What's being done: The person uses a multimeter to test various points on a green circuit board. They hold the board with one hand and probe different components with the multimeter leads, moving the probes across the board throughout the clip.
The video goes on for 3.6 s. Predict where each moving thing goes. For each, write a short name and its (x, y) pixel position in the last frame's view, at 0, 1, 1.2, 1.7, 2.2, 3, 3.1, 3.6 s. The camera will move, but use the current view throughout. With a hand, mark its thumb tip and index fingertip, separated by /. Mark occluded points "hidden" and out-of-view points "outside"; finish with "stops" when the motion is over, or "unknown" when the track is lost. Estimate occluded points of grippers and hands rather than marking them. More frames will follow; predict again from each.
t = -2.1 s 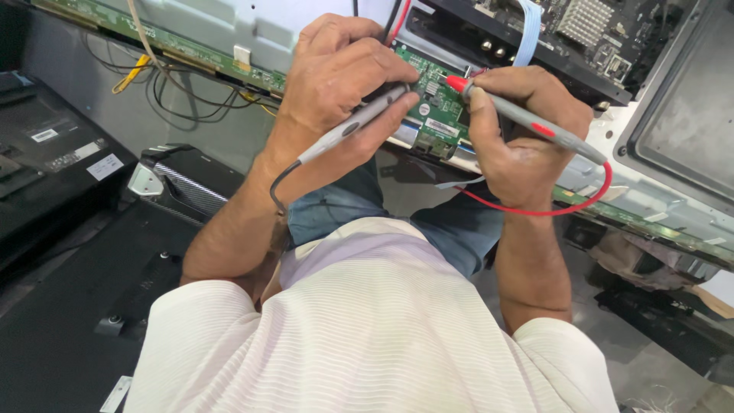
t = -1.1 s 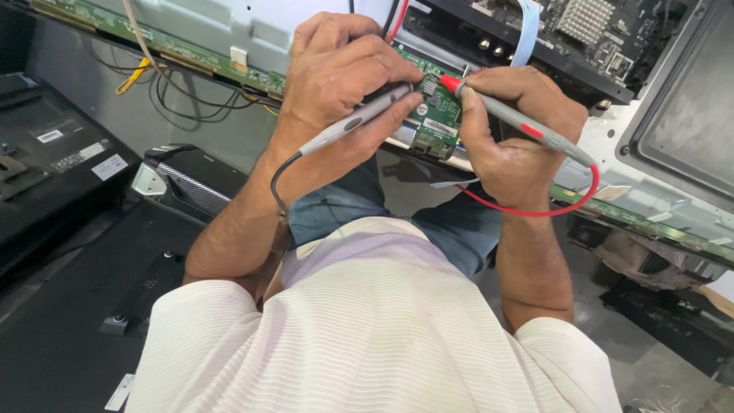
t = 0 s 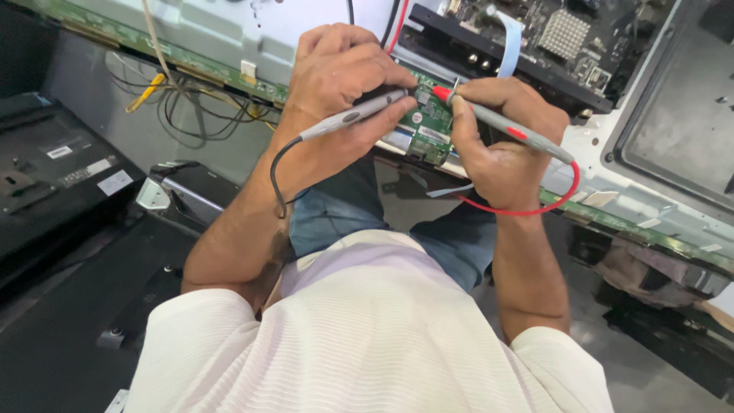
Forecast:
grey multimeter probe with red tip and lead: (505, 126) (530, 51) (545, 28) (506, 67) (510, 73) (517, 77) stops
grey multimeter probe with black tip and lead: (353, 116) (364, 30) (374, 8) (343, 57) (338, 64) stops
left hand: (409, 106)/(406, 86) (428, 28)/outside (436, 14)/outside (401, 56)/(399, 35) (396, 63)/(397, 38) (396, 65)/(399, 36) stops
right hand: (460, 99)/(466, 94) (486, 18)/(491, 17) (494, 6)/(498, 5) (459, 43)/(463, 43) (462, 48)/(463, 48) (464, 47)/(469, 45) stops

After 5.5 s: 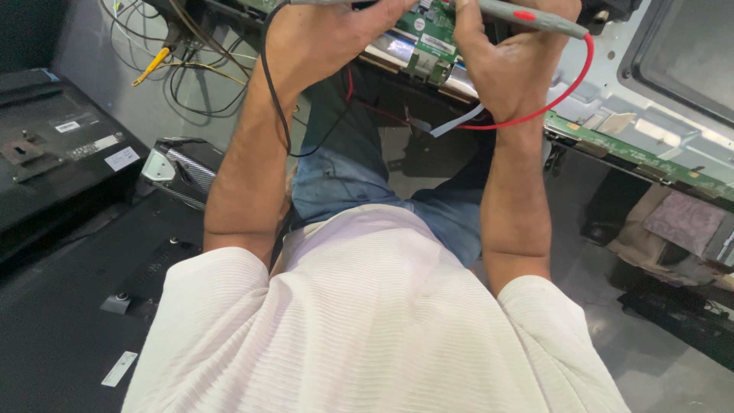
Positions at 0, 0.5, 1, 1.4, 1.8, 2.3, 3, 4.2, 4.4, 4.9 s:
grey multimeter probe with red tip and lead: (514, 14) (507, 24) (522, 35) (535, 45) (540, 45) (527, 66) (513, 69) (506, 74) stops
grey multimeter probe with black tip and lead: hidden (346, 6) (345, 13) (331, 18) (340, 27) (386, 116) (391, 122) (395, 123) stops
right hand: outside outside/(463, 2) (473, 3)/(476, 8) (490, 15)/(488, 22) (497, 9)/(500, 10) (483, 38)/(487, 35) (466, 42)/(470, 45) stops

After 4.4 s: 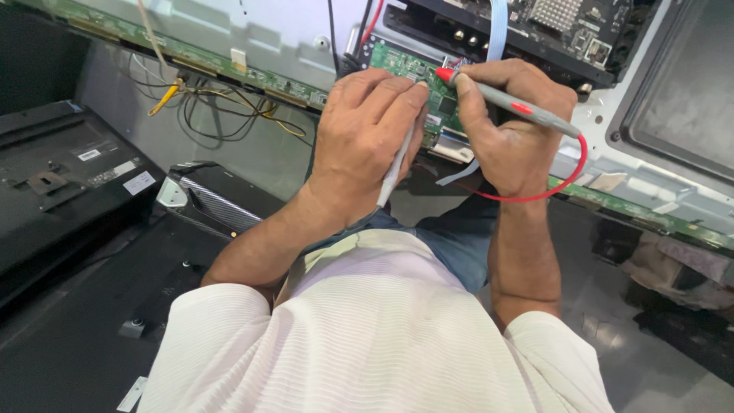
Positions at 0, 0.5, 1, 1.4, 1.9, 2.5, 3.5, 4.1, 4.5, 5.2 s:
grey multimeter probe with red tip and lead: (509, 103) (510, 100) (509, 99) (514, 102) (510, 103) (510, 103) (514, 100) (538, 113) (510, 166) (638, 148)
grey multimeter probe with black tip and lead: (399, 154) (401, 151) (396, 151) (394, 152) (396, 152) (396, 153) (393, 153) (370, 175) (370, 175) (368, 169)
light blue flat ribbon cable: (497, 39) (497, 39) (497, 39) (497, 39) (497, 39) (497, 39) (497, 39) (497, 39) (497, 39) (570, 182)
left hand: (420, 115)/(424, 84) (421, 113)/(424, 82) (420, 109)/(423, 80) (418, 117)/(418, 89) (417, 114)/(420, 88) (419, 114)/(422, 89) (420, 114)/(421, 88) (401, 138)/(399, 116) stops
right hand: (463, 74)/(467, 75) (464, 72)/(467, 76) (462, 71)/(466, 75) (469, 75)/(470, 78) (465, 77)/(466, 80) (466, 79)/(468, 81) (475, 74)/(475, 78) (518, 90)/(526, 71) (480, 138)/(509, 112) (617, 100)/(626, 100)

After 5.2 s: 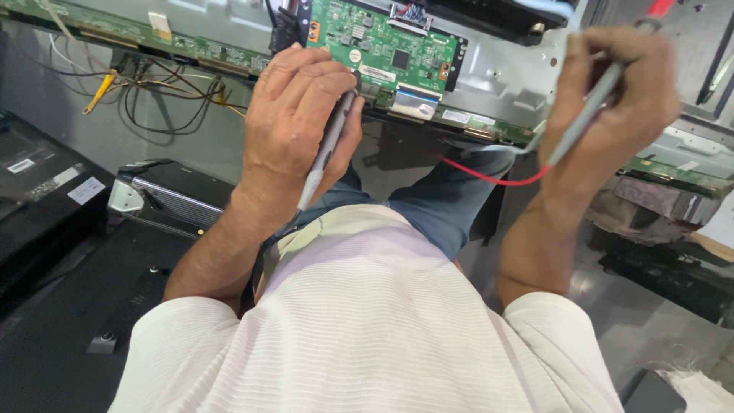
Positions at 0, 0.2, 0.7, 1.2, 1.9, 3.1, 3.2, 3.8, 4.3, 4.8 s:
grey multimeter probe with red tip and lead: (599, 94) (601, 63) (582, 71) (593, 79) (505, 94) (494, 110) (494, 111) (495, 104) (491, 100) (510, 102)
grey multimeter probe with black tip and lead: (328, 143) (323, 147) (316, 154) (338, 145) (360, 125) (359, 124) (359, 124) (360, 104) (353, 99) (342, 108)
light blue flat ribbon cable: (537, 135) (533, 135) (536, 132) (542, 76) (541, 12) stops
left hand: (358, 104)/(352, 83) (353, 104)/(347, 84) (349, 109)/(341, 91) (370, 104)/(364, 80) (398, 98)/(401, 71) (396, 100)/(405, 69) (396, 101)/(405, 70) (402, 90)/(405, 62) (400, 86)/(400, 60) (385, 92)/(387, 75)
right hand: (575, 45)/(584, 44) (596, 18)/(594, 23) (571, 30)/(567, 40) (578, 51)/(590, 29) (464, 69)/(474, 53) (450, 83)/(452, 72) (449, 84)/(452, 75) (448, 74)/(452, 73) (446, 69)/(451, 69) (459, 73)/(460, 72)

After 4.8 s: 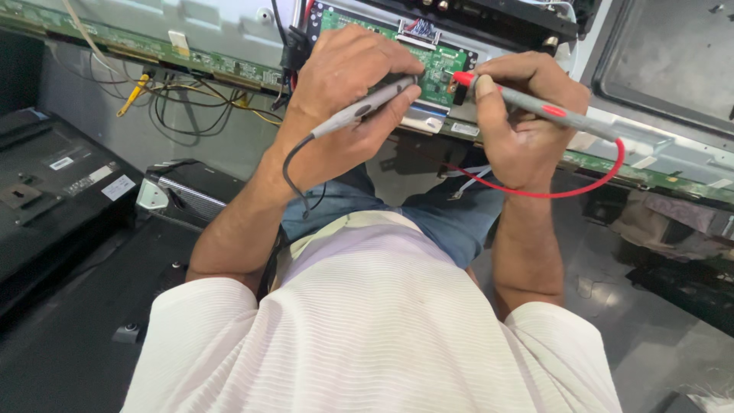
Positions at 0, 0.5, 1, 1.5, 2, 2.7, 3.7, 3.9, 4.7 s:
grey multimeter probe with red tip and lead: (537, 106) (531, 111) (528, 108) (530, 109) (512, 134) (450, 172) (378, 120) (382, 116) (387, 116)
grey multimeter probe with black tip and lead: (365, 109) (372, 119) (373, 119) (372, 116) (370, 106) (424, 151) (516, 130) (515, 132) hidden
left hand: (409, 94)/(411, 76) (412, 106)/(416, 87) (414, 105)/(419, 86) (415, 100)/(416, 81) (426, 89)/(421, 63) (478, 143)/(473, 69) (415, 98)/(421, 68) (418, 100)/(422, 73) (424, 101)/(427, 72)
right hand: (484, 76)/(485, 75) (481, 83)/(483, 85) (475, 82)/(477, 81) (480, 79)/(484, 81) (466, 95)/(476, 91) (445, 117)/(489, 95) (465, 91)/(472, 72) (465, 94)/(470, 76) unknown

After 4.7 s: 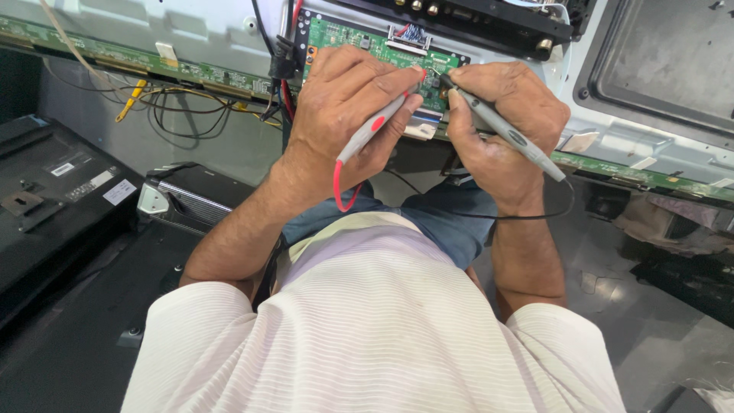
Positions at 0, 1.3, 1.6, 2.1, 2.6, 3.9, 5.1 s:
grey multimeter probe with red tip and lead: (381, 117) (386, 111) (388, 110) (382, 110) (380, 113) (362, 147) (386, 145)
grey multimeter probe with black tip and lead: hidden (510, 128) (515, 128) (510, 126) (536, 116) (541, 139) (532, 124)
left hand: (418, 100)/(419, 72) (421, 97)/(424, 73) (424, 98)/(426, 73) (419, 98)/(420, 73) (417, 97)/(418, 72) (406, 125)/(399, 103) (423, 124)/(421, 97)

